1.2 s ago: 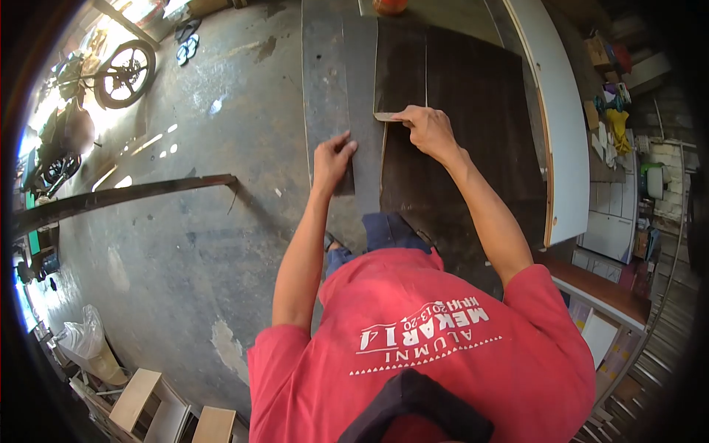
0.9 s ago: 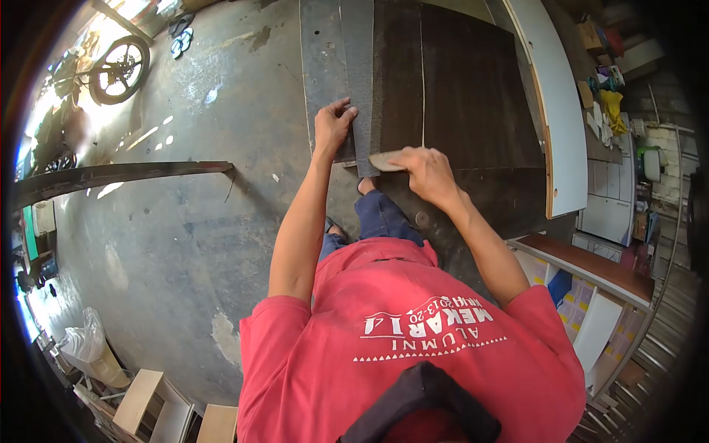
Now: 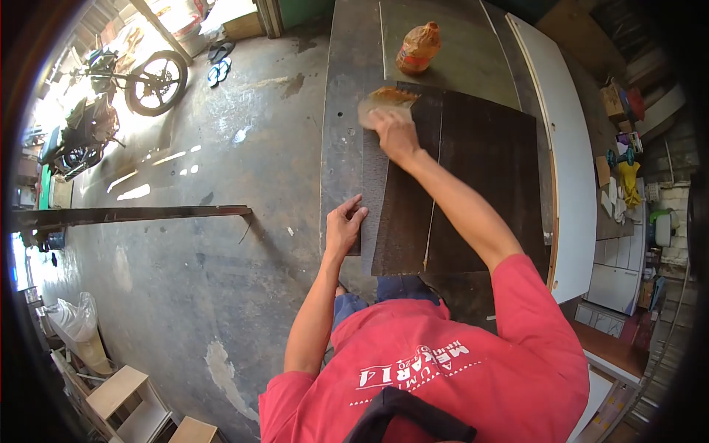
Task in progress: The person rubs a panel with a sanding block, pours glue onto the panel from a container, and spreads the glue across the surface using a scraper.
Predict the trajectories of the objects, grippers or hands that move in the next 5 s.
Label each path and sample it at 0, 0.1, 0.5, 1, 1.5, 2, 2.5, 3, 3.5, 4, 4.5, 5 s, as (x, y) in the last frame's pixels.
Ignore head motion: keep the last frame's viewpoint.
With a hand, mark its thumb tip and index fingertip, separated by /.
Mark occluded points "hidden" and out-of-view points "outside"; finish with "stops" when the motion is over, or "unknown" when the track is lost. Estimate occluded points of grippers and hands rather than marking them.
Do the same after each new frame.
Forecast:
flat glue-stained scraper: (379, 112) (373, 117) (366, 88) (385, 120) (385, 116) (371, 148) (385, 188) (396, 173) (367, 203) (387, 219) (429, 229) (411, 269)
left hand: (365, 210)/(358, 195) (366, 210)/(359, 195) (365, 210)/(359, 196) (364, 208)/(358, 195) (364, 209)/(358, 197) (362, 243)/(359, 236) (364, 246)/(363, 245) (363, 239)/(362, 239) (360, 258)/(362, 257) (362, 255)/(364, 251) (365, 248)/(366, 245) (365, 262)/(366, 255)
right hand: (385, 117)/(379, 113) (386, 121)/(378, 116) (373, 97)/(374, 95) (401, 128)/(391, 122) (388, 132)/(385, 124) (375, 153)/(377, 152) (398, 196)/(391, 190) (401, 189)/(398, 179) (372, 211)/(372, 207) (414, 223)/(403, 211) (446, 237)/(439, 231) (426, 280)/(420, 272)

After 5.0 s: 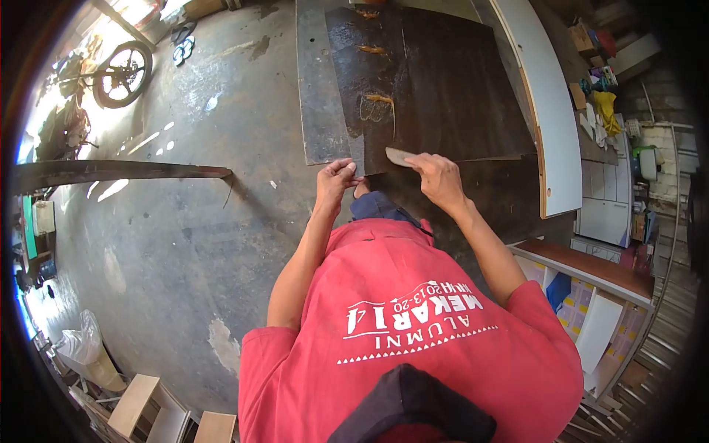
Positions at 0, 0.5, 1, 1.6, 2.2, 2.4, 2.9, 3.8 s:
flat glue-stained scraper: (402, 157) (356, 134) (335, 141) (358, 148) (401, 175) (448, 157) (476, 136) (377, 123)
left hand: (353, 164)/(353, 160) (352, 163)/(354, 160) (353, 168)/(357, 166) (346, 170)/(355, 166) (320, 166)/(336, 161) (312, 161)/(325, 158) (290, 80)/(287, 79) outside
right hand: (419, 166)/(411, 160) (379, 133)/(368, 125) (352, 141)/(346, 137) (381, 151)/(372, 146) (416, 175)/(407, 166) (466, 161)/(455, 149) (494, 145)/(483, 133) (383, 131)/(392, 138)

